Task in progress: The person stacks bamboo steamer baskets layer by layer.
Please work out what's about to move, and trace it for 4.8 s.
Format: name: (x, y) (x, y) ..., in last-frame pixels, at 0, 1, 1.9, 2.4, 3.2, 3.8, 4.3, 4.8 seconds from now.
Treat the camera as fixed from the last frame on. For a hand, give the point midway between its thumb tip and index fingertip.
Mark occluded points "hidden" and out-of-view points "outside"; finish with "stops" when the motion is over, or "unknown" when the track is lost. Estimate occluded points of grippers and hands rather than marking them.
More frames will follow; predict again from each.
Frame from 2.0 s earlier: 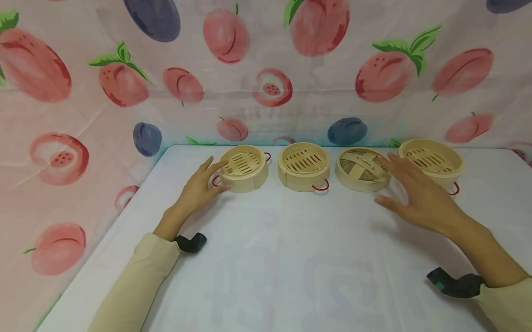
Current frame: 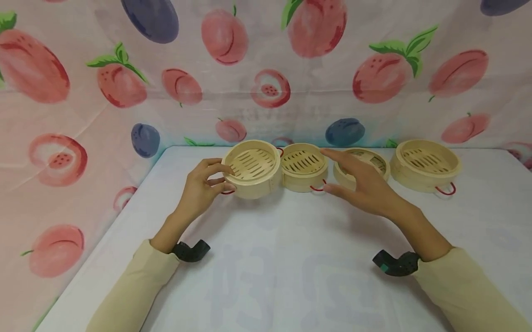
bamboo steamer basket with red handles: (253, 169) (273, 184) (295, 200) (305, 205) (315, 212) (314, 216) stops
left hand: (235, 180) (254, 196) (270, 209) (282, 212) (291, 218) (290, 221) (290, 224) (288, 219)
right hand: (324, 171) (304, 183) (323, 203) (334, 213) (341, 223) (340, 225) stops

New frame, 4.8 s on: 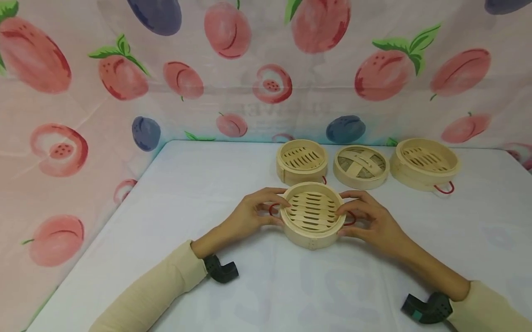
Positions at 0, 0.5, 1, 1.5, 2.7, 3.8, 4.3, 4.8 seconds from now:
bamboo steamer basket with red handles: (302, 161) (302, 161) (302, 161) (304, 160) (303, 148) (313, 164) (314, 167) (317, 172)
left hand: (287, 215) (274, 173) (282, 166) (288, 169) (281, 159) (286, 178) (288, 183) (290, 189)
right hand: (339, 225) (339, 223) (339, 223) (340, 220) (340, 220) (343, 209) (341, 211) (340, 213)

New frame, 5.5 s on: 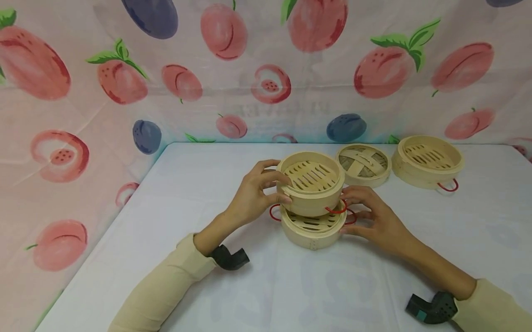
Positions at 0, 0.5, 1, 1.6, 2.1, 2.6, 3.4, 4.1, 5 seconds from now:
bamboo steamer basket with red handles: (311, 183) (313, 185) (314, 190) (317, 195) (317, 197) (317, 199) (316, 199) stops
left hand: (291, 194) (294, 198) (295, 204) (298, 209) (300, 213) (297, 209) (288, 196) stops
right hand: (342, 215) (346, 213) (349, 214) (352, 219) (352, 221) (353, 223) (353, 221) (352, 217) (351, 214)

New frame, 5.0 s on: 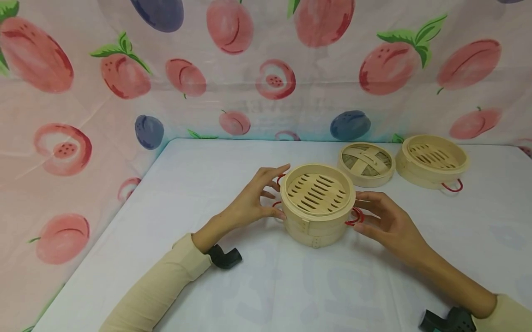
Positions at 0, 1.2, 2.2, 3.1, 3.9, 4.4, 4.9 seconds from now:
right hand: (355, 212) (358, 206) (358, 204) (358, 204) (414, 171) (464, 159) (451, 170)

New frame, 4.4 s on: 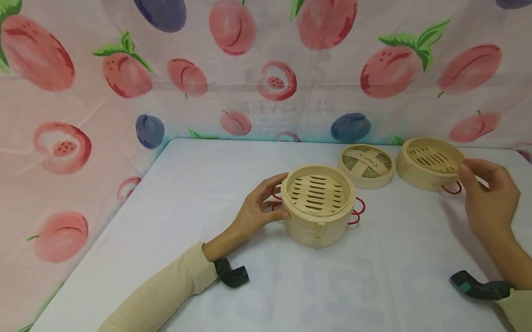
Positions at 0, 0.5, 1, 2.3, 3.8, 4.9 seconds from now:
bamboo steamer basket with red handles: (431, 164) (431, 164) (432, 165) (437, 164) (399, 151) (363, 161)
right hand: (463, 163) (450, 173) (447, 174) (454, 174) (424, 163) (387, 175)

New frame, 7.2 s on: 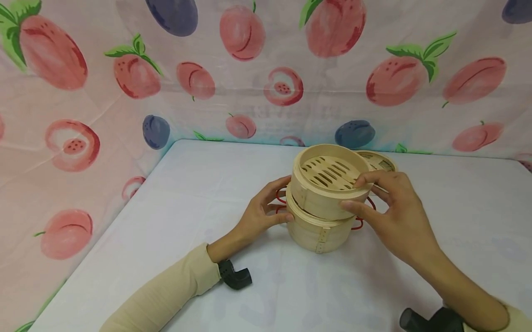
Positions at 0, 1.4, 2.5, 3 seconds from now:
right hand: (350, 197) (354, 199) (363, 191) (366, 189)

